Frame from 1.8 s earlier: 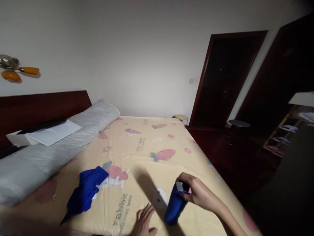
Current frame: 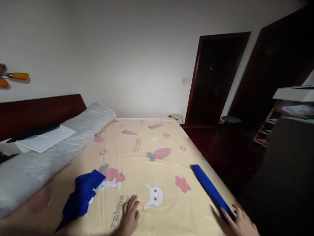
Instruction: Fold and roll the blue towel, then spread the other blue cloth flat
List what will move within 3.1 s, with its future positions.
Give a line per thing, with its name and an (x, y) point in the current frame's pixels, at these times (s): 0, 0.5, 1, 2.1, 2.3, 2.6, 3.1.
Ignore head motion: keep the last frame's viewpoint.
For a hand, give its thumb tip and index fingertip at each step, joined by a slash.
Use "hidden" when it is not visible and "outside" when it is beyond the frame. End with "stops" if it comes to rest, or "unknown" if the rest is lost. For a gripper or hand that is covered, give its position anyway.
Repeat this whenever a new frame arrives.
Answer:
blue cloth with white tag: (82, 195) (83, 192) (91, 185) (153, 210) (151, 209) (151, 207) (148, 207)
left hand: (133, 211)/(139, 202) (79, 210)/(79, 203) (91, 189)/(89, 189) (152, 208)/(152, 201) (147, 197)/(146, 200) (149, 199)/(148, 196) (146, 193)/(146, 195)
right hand: (224, 212)/(226, 208) (211, 190)/(216, 186) (204, 190)/(204, 187) (157, 202)/(162, 207) (160, 196)/(164, 202) (165, 189)/(167, 196) (162, 190)/(164, 197)

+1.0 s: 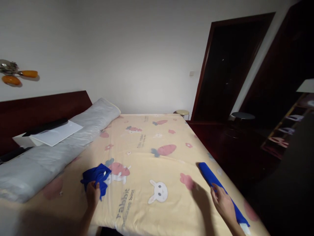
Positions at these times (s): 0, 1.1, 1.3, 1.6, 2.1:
blue cloth with white tag: (98, 178) (158, 207) (156, 206) (156, 204) (153, 204)
left hand: (98, 182)/(96, 182) (157, 205)/(157, 198) (152, 194)/(151, 196) (154, 195)/(153, 193) (150, 190)/(151, 192)
right hand: (211, 189)/(211, 186) (162, 199)/(167, 204) (166, 193)/(169, 199) (170, 187)/(172, 194) (167, 187)/(169, 194)

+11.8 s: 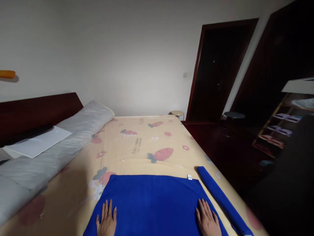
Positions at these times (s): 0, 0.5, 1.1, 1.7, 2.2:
left hand: (114, 210)/(110, 201) (149, 210)/(150, 197) (129, 204)/(129, 194) (128, 189)/(126, 180) (145, 189)/(146, 180)
right hand: (195, 212)/(199, 201) (154, 210)/(154, 199) (174, 208)/(176, 197) (176, 189)/(178, 181) (160, 190)/(162, 182)

